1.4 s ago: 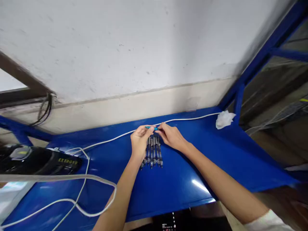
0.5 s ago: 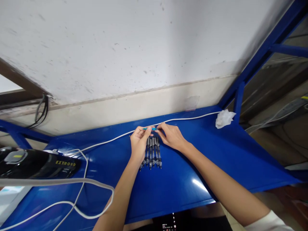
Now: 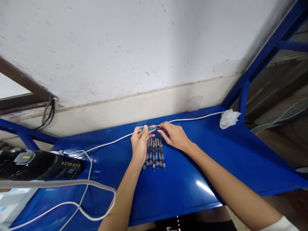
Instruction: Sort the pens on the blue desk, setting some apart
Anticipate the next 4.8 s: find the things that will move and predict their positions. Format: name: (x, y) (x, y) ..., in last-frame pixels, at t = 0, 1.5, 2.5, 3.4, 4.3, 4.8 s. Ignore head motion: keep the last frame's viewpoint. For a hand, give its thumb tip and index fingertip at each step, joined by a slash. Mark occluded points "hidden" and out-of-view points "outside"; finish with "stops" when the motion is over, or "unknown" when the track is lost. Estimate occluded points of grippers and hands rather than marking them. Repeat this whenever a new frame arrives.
left hand: (147, 126)/(147, 129) (140, 125)/(142, 126) (154, 129)/(154, 127) stops

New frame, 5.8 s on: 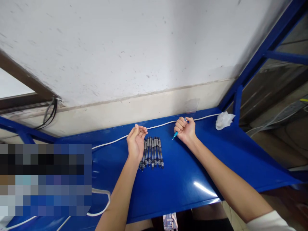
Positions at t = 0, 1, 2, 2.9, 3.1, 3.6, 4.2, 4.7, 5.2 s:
blue pen: (180, 130) (170, 138) (164, 153) (163, 147) (164, 146) (164, 146) (164, 148) (166, 153) (166, 153)
blue pen: hidden (137, 161) (140, 155) (139, 153) (138, 152) (141, 151) (140, 155) (136, 155) (141, 162)
left hand: (137, 125)/(142, 128) (139, 133)/(142, 131) (146, 170)/(149, 159) (146, 174)/(151, 159) (148, 174)/(152, 158) (150, 172)/(156, 158) (151, 174)/(156, 163) (140, 165)/(141, 153) (139, 167)/(145, 156)
right hand: (185, 115)/(187, 123) (166, 144)/(164, 136) (164, 173)/(161, 155) (160, 174)/(152, 159) (160, 173)/(152, 158) (160, 173)/(153, 159) (160, 174)/(154, 158) (180, 145)/(177, 147) (175, 149)/(175, 153)

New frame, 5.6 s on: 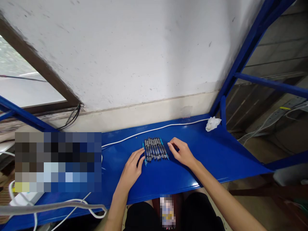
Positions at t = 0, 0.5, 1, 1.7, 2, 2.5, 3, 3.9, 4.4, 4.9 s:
blue pen: (144, 153) (144, 153) (144, 153) (144, 153) (144, 152) (142, 150) (137, 150) (135, 150) (155, 131) (158, 135)
left hand: (143, 158)/(146, 150) (147, 164)/(148, 152) (148, 162)/(148, 152) (146, 159)/(147, 152) (143, 157)/(145, 152) (143, 157)/(145, 155) (137, 154)/(138, 150) (135, 155)/(136, 152) (158, 135)/(158, 131) (153, 131)/(155, 130)
right hand: (170, 144)/(171, 148) (170, 145)/(170, 149) (169, 145)/(171, 149) (167, 152)/(167, 150) (168, 153)/(168, 151) (166, 161)/(173, 160) (163, 160)/(172, 159) (164, 149)/(166, 153) (160, 138)/(158, 140) (162, 137)/(164, 142)

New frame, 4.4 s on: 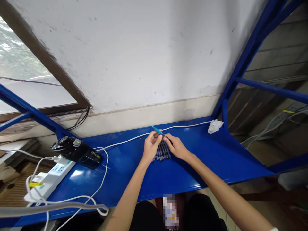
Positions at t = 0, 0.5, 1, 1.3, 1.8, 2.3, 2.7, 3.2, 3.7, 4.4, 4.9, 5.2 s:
blue pen: (160, 133) (162, 136) (163, 136) (162, 136) (162, 136) (159, 136) (156, 133) (158, 134) (163, 136) stops
left hand: (162, 136)/(162, 133) (157, 133)/(159, 131) (157, 133)/(156, 130) (156, 133)/(156, 134) (157, 133)/(156, 137) (155, 133)/(154, 140) (150, 131)/(150, 135) (152, 133)/(151, 134) (160, 135)/(160, 135) stops
right hand: (164, 139)/(162, 142) (165, 138)/(167, 143) (166, 137)/(165, 139) (167, 137)/(165, 138) (167, 137)/(165, 138) (168, 137)/(165, 138) (168, 135)/(166, 135) (170, 135)/(167, 134) (168, 137)/(167, 137) (167, 138)/(165, 138) stops

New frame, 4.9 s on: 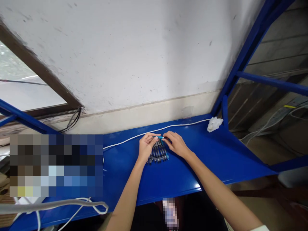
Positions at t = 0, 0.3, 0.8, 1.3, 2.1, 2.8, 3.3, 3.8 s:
blue pen: (162, 138) (162, 138) (162, 138) (162, 138) (167, 134) (186, 134) (190, 134) (186, 132)
left hand: (159, 137)/(158, 136) (158, 137)/(158, 136) (158, 137)/(158, 136) (158, 137)/(158, 136) (157, 137)/(157, 135) (149, 136)/(147, 137) (148, 141)/(146, 142) (149, 142)/(146, 144)
right hand: (163, 139)/(162, 138) (164, 139)/(162, 139) (162, 140)/(162, 140) (162, 140)/(162, 140) (167, 133)/(167, 134) (193, 123)/(193, 133) (200, 124)/(197, 134) (185, 138)/(182, 134)

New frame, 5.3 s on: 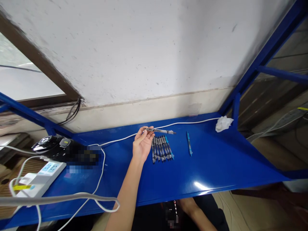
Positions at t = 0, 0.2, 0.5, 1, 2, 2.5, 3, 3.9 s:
black pen: (159, 131) (160, 135) (152, 145) (160, 137) (164, 134) stops
left hand: (147, 130)/(147, 128) (147, 130)/(148, 129) (155, 131)/(157, 131) (158, 132)/(157, 131) (161, 133)/(160, 128) (161, 133)/(159, 134) (161, 133)/(159, 134) (156, 131)/(155, 133)

